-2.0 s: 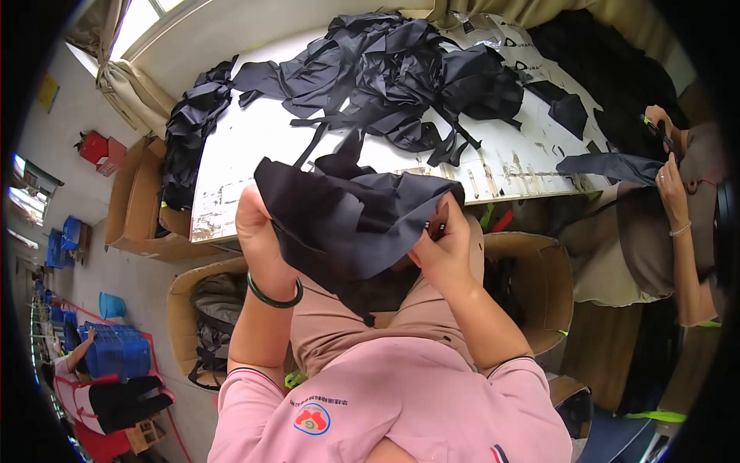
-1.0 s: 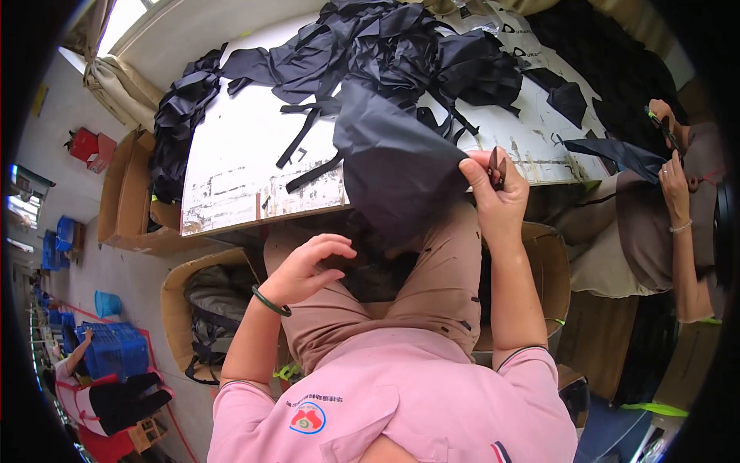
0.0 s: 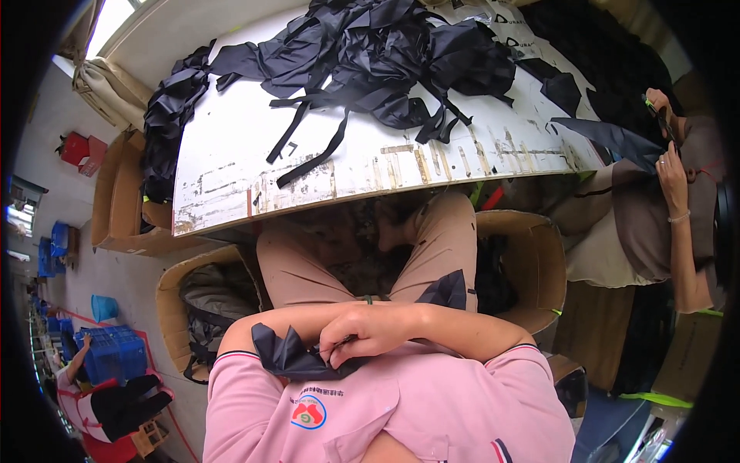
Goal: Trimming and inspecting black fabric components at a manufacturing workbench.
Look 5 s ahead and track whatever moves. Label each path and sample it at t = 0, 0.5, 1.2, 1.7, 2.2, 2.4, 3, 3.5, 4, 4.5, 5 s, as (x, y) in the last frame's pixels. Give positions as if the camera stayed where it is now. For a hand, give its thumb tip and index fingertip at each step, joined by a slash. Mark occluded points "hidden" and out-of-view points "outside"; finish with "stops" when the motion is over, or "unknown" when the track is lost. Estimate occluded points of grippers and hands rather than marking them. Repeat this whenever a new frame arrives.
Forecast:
metal thread snips: (339, 346) (456, 261) (464, 166) (424, 199) (414, 231) (435, 229) (425, 217) (410, 214) (394, 221) (391, 246) (381, 253)
black fabric piece: (303, 357) (374, 275) (366, 156) (364, 189) (357, 267) (362, 261) (377, 260) (378, 259) (378, 282) (366, 243) (369, 242)
left hand: (421, 310)/(430, 312) (366, 232)/(386, 233) (289, 151)/(295, 146) (376, 240)/(366, 204) (367, 252)/(362, 236) (338, 253)/(337, 239) (364, 232)/(365, 214) (369, 247)/(366, 239) (373, 268)/(364, 264) (358, 241)/(350, 240) (367, 252)/(360, 251)
right hand: (339, 363)/(332, 361) (423, 258)/(416, 255) (420, 182)/(437, 175) (383, 223)/(392, 216) (390, 244)/(392, 229) (401, 253)/(403, 241) (392, 232)/(398, 220) (381, 229)/(379, 216) (381, 247)/(377, 243) (387, 263)/(391, 271) (366, 270)/(388, 264)

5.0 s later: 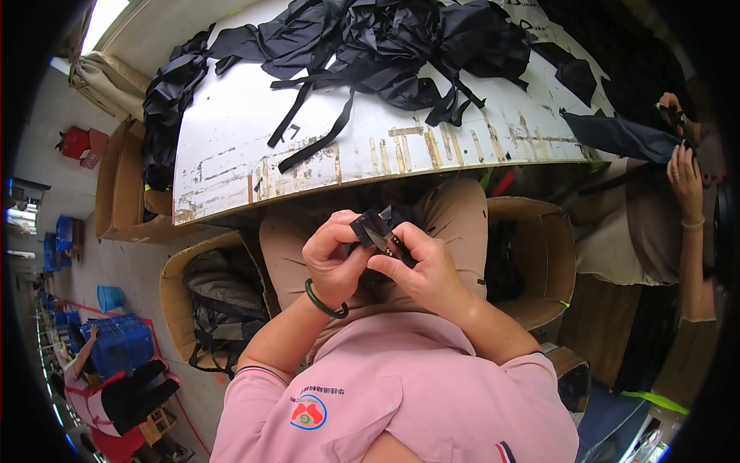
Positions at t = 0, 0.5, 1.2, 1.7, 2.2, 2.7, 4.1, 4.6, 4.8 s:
metal thread snips: (388, 244) (395, 245) (404, 251) (404, 260) (407, 263) (407, 284) (409, 264) (406, 263) (422, 244)
black fabric piece: (376, 231) (382, 231) (377, 255) (385, 276) (377, 290) (358, 311) (384, 275) (381, 276) (388, 270)
left hand: (373, 242)/(366, 241) (375, 249)/(369, 247) (370, 261)/(366, 255) (373, 272)/(374, 265) (370, 282)/(374, 273) (361, 296)/(374, 289) (385, 262)/(386, 253) stops
right hand: (373, 263)/(395, 255) (378, 262)/(398, 257) (394, 274)/(415, 267) (396, 280)/(421, 265) (403, 285)/(425, 275) (403, 308)/(418, 287) (399, 286)/(420, 272) (399, 281)/(421, 271) (410, 264)/(427, 252)

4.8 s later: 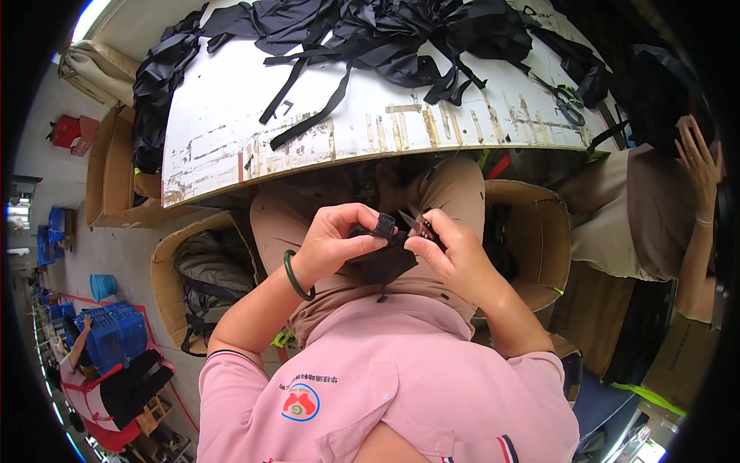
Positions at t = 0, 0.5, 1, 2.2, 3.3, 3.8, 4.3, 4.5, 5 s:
metal thread snips: (420, 226) (555, 227) (476, 245) (526, 193) (457, 123) (403, 180) (430, 154) (425, 150) (399, 152)
black fabric piece: (384, 252) (436, 240) (424, 230) hidden hidden hidden hidden hidden hidden
black fabric piece: hidden hidden hidden (213, 32) (387, 193) (361, 190) (348, 153) (348, 163) (362, 215)
left hand: (382, 244)/(380, 237) (432, 225)/(440, 210) (444, 272)/(459, 256) (150, 11)/outside (338, 229)/(320, 248) (360, 162)/(367, 147) (339, 172)/(332, 142) (306, 184)/(304, 162) (316, 190)/(321, 156)
right hand: (407, 247)/(425, 235) (537, 224)/(538, 232) (461, 249)/(454, 245) (511, 183)/(505, 178) (469, 125)/(453, 110) (403, 156)/(376, 134) (392, 166)/(400, 157) (393, 162)/(392, 161) (380, 148)/(382, 171)

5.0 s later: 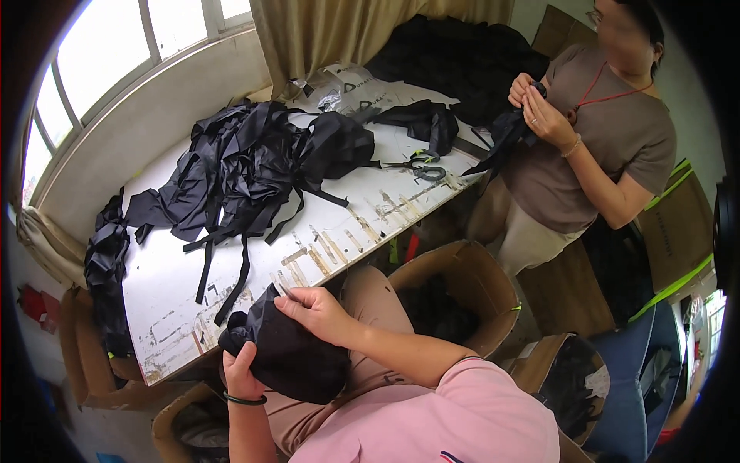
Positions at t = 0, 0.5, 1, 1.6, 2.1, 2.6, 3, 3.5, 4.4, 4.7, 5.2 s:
metal thread snips: (291, 299) (311, 302) (330, 282) (318, 292) (321, 312) (327, 323) (314, 349) (316, 314) (304, 320) (300, 324) (297, 347)
black fabric piece: (289, 351) (281, 341) (266, 354) (267, 349) (290, 366) (293, 375) (305, 394) (300, 375) (305, 373) (304, 376) (282, 347)
left hand: (251, 345)/(246, 320) (225, 338)/(227, 326) (196, 340)/(210, 324) (206, 349)/(216, 334) (294, 355)/(279, 338) (283, 362)/(275, 354) (338, 382)/(347, 370) (304, 354)/(296, 339) (300, 360)/(293, 356) (303, 367)/(296, 364) (278, 347)/(269, 349)
right hand: (277, 302)/(287, 316) (293, 322)/(292, 318) (311, 294)/(305, 301) (298, 313)/(300, 309) (296, 338)/(300, 325) (314, 340)/(308, 330) (308, 384)/(301, 371) (302, 337)/(303, 330) (300, 344)/(296, 339) (298, 354)/(296, 344) (302, 365)/(308, 366)

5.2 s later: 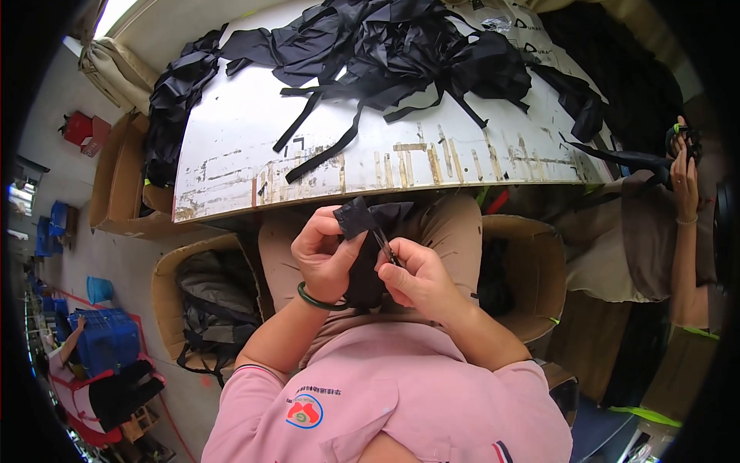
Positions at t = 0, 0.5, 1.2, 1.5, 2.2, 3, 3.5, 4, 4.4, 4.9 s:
metal thread snips: (385, 245) (381, 240) (390, 246) (402, 251) (408, 260) (416, 272) (412, 286) (409, 287) (408, 289) (418, 271)
black fabric piece: (368, 237) (372, 232) (378, 237) (373, 263) (376, 267) (378, 283) (367, 304) stops
left hand: (361, 235)/(351, 233) (370, 244)/(360, 242) (372, 252)/(365, 251) (369, 257)/(362, 253) (375, 268)/(375, 261) (375, 281)/(377, 273) (364, 297)/(366, 289) (364, 296)/(370, 288) (368, 301)/(378, 295) (379, 295)/(385, 286)
right hand: (382, 269)/(384, 272) (366, 265)/(390, 258) (374, 266)/(395, 263) (391, 267)/(403, 266) (400, 281)/(413, 269) (408, 289)/(427, 278) (409, 312)/(423, 292) (407, 311)/(418, 288) (407, 308)/(415, 287) (410, 301)/(422, 283)

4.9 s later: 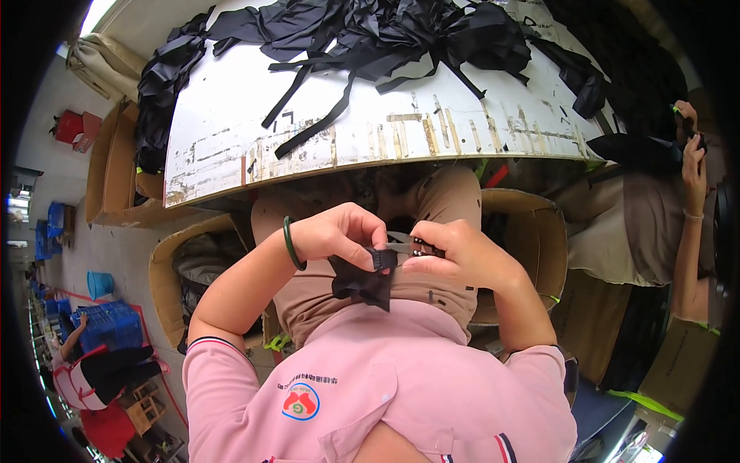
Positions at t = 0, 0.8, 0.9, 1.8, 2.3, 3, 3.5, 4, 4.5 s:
metal thread snips: (414, 245) (405, 237) (404, 237) (567, 255) (531, 215) (456, 152) (457, 192) (436, 203) (430, 206)
black fabric piece: (364, 280) (376, 258) (376, 262) (469, 249) (527, 262) hidden hidden hidden hidden
black fabric strap: (323, 123) (323, 123) (323, 123) (323, 123) (284, 104) (241, 118) stops
left hand: (373, 272)/(379, 262) (386, 240)/(388, 232) (386, 241)/(388, 233) (352, 159)/(349, 141) (284, 100)/(286, 97) (324, 133)/(324, 129) (335, 182)/(334, 179) (323, 183)/(323, 180) (324, 180)/(321, 179)
right hand: (406, 278)/(419, 258) (397, 262)/(419, 244) (396, 260)/(418, 243) (553, 252)/(558, 256) (537, 279)/(537, 281) (449, 151)/(447, 151) (446, 190)/(445, 188) (428, 204)/(431, 202) (425, 207)/(428, 205)

